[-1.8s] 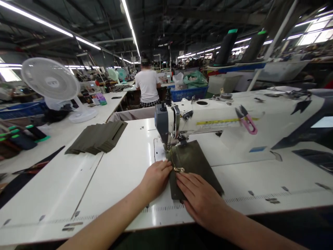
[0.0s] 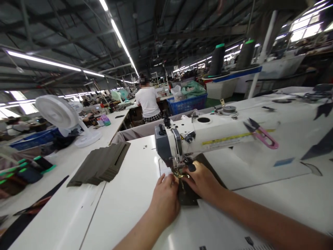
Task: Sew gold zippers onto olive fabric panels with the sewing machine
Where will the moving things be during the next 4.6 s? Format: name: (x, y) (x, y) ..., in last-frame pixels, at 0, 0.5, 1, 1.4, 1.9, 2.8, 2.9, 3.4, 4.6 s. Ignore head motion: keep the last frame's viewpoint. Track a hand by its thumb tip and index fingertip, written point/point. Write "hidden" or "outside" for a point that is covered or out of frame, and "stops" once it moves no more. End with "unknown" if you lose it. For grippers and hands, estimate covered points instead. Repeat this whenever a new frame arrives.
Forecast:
olive panel with gold zipper and slotted trim: (197, 182) (199, 180) (199, 176) (200, 175) (197, 169) (197, 168) (197, 167) (197, 164) (198, 164)
left hand: (174, 199)/(182, 183) (174, 196)/(181, 182) (175, 196)/(183, 183) (179, 196)/(186, 190) (176, 188)/(181, 180) (176, 181)/(180, 181) (176, 180)/(179, 179) stops
right hand: (185, 176)/(185, 176) (183, 173)/(186, 174) (184, 172)/(185, 172) (190, 200)/(181, 188) (187, 186)/(179, 179) (189, 183)/(182, 179) (188, 181)/(182, 178) (186, 179)/(180, 176) (184, 177)/(180, 177)

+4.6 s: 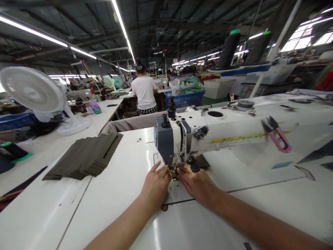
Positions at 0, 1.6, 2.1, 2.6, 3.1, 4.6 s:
olive panel with gold zipper and slotted trim: (197, 162) hidden (210, 189) (216, 199) (214, 192) (209, 186)

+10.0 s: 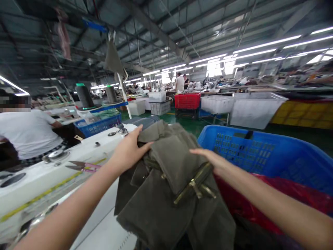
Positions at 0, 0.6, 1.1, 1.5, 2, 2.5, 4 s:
bundle of olive zippered panels: (172, 186) (175, 190) (165, 189) (170, 187) stops
olive panel with gold zipper: hidden hidden (248, 230) outside outside outside outside
left hand: (152, 144)/(144, 128) (182, 186)/(177, 162) (176, 183)/(169, 159) outside outside outside outside
right hand: (191, 150)/(189, 155) (193, 162)/(189, 167) (260, 228)/(244, 212) outside outside outside (97, 228)/(102, 223)

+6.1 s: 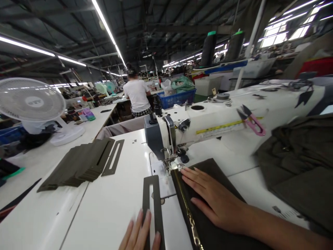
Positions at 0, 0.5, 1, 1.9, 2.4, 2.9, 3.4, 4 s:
olive panel with gold zipper: (211, 205) (213, 208) (221, 222) (209, 196) (209, 193) (215, 207) (210, 199) (201, 191)
slotted olive trim strip: hidden (159, 214) (193, 232) (183, 201) (182, 199) (189, 215) (184, 207) (182, 202)
right hand: (193, 199)/(180, 181) (194, 199)/(180, 181) (195, 205)/(180, 187) (188, 200)/(175, 178) (187, 199)/(177, 178) (195, 204)/(177, 183) (189, 193)/(172, 175) (181, 185)/(170, 169)

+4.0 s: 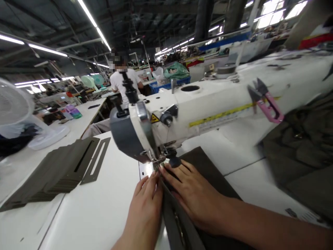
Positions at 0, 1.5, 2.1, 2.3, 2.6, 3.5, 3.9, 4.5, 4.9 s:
olive panel with gold zipper: (198, 198) (200, 197) (201, 194) (203, 194) (203, 198) (201, 191) (207, 199) (201, 186) (194, 171)
slotted olive trim strip: (174, 214) (175, 208) (176, 208) (176, 209) (177, 213) (173, 206) (171, 203) (170, 192) (166, 181)
left hand: (159, 192)/(164, 181) (160, 191)/(166, 180) (160, 191)/(166, 180) (160, 192)/(166, 181) (160, 191)/(166, 182) (159, 198)/(167, 188) (160, 208)/(169, 199) (161, 199)/(169, 195) (157, 187)/(163, 181)
right hand: (173, 192)/(160, 172) (180, 193)/(162, 176) (181, 193)/(162, 177) (181, 194)/(162, 179) (180, 193)/(162, 176) (184, 245)/(172, 213) outside (184, 245)/(174, 238) (172, 211)/(168, 212)

